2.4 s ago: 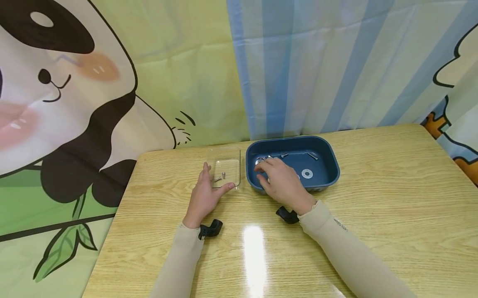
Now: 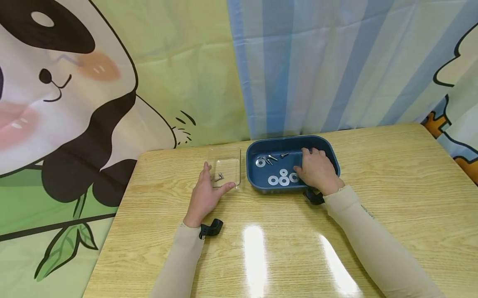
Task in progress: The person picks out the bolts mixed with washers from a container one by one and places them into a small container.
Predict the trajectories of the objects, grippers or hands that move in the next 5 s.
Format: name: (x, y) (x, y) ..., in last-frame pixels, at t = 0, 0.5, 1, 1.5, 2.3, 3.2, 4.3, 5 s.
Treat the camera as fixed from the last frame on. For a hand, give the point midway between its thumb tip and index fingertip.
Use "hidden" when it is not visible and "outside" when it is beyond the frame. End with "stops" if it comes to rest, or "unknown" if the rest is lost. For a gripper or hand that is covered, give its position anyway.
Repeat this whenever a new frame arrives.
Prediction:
long silver bolt: hidden hidden hidden (302, 162) (301, 162) (298, 162) (294, 156) (286, 155)
right hand: (299, 158) (301, 158) (306, 162) (307, 163) (302, 163) (301, 163) (302, 159) (290, 158)

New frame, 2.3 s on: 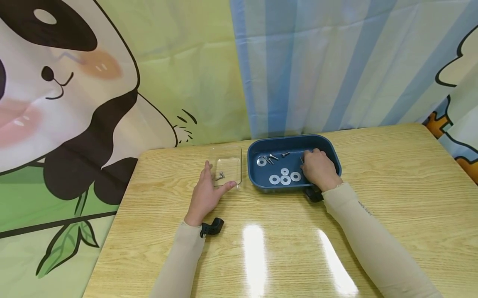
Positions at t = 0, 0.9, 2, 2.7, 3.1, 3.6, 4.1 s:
long silver bolt: (302, 161) (299, 162) (295, 156) (287, 154) (280, 155) (270, 157) (260, 161)
right hand: (303, 162) (302, 162) (303, 158) (291, 157) (284, 158) (273, 162) (261, 165)

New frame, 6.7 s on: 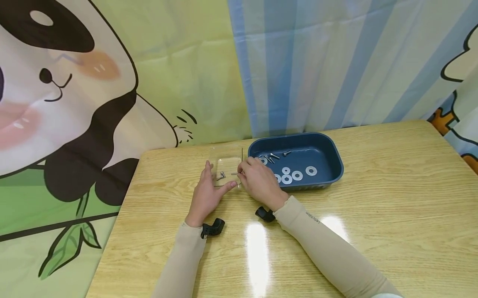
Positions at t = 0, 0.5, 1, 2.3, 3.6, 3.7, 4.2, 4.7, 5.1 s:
long silver bolt: (235, 174) (228, 178) (221, 182) stops
right hand: (237, 175) (236, 175) (236, 174) (256, 164) (274, 155) (275, 155) (277, 156) (279, 158) (283, 158)

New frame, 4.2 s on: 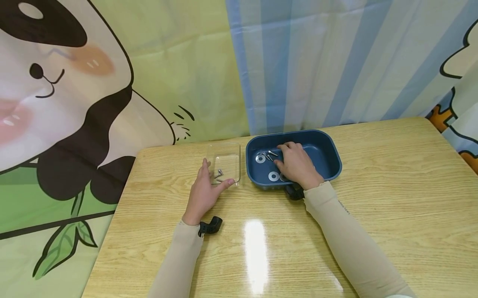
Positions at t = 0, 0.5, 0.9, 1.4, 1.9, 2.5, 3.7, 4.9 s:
silver bolt: hidden hidden hidden (283, 159) (283, 161) (282, 160) (275, 154) (260, 156)
right hand: (275, 154) (277, 155) (282, 155) (284, 160) (283, 162) (283, 160) (279, 153) (258, 158)

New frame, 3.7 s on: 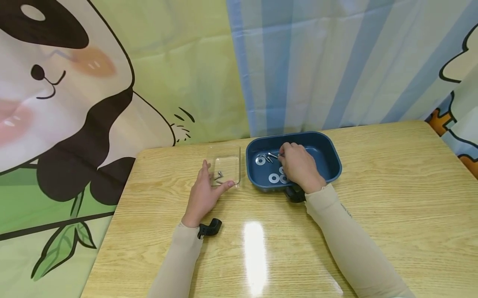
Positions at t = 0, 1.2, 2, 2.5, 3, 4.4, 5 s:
silver bolt: (275, 156) (260, 158) (244, 163) (234, 167) (233, 171) (222, 180) (222, 180)
right hand: (279, 155) (258, 160) (240, 165) (230, 169) (229, 173) (230, 172) (234, 167)

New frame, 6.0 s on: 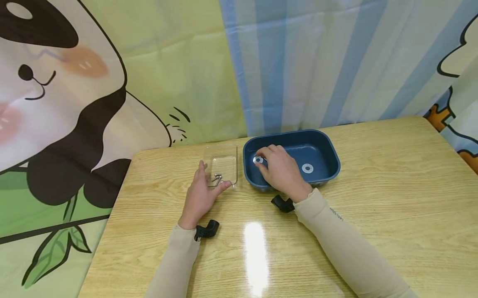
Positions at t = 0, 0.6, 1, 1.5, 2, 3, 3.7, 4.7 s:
right hand: (255, 161) (261, 159) (263, 158) (263, 157) (265, 160) (270, 162) (271, 163) (268, 159)

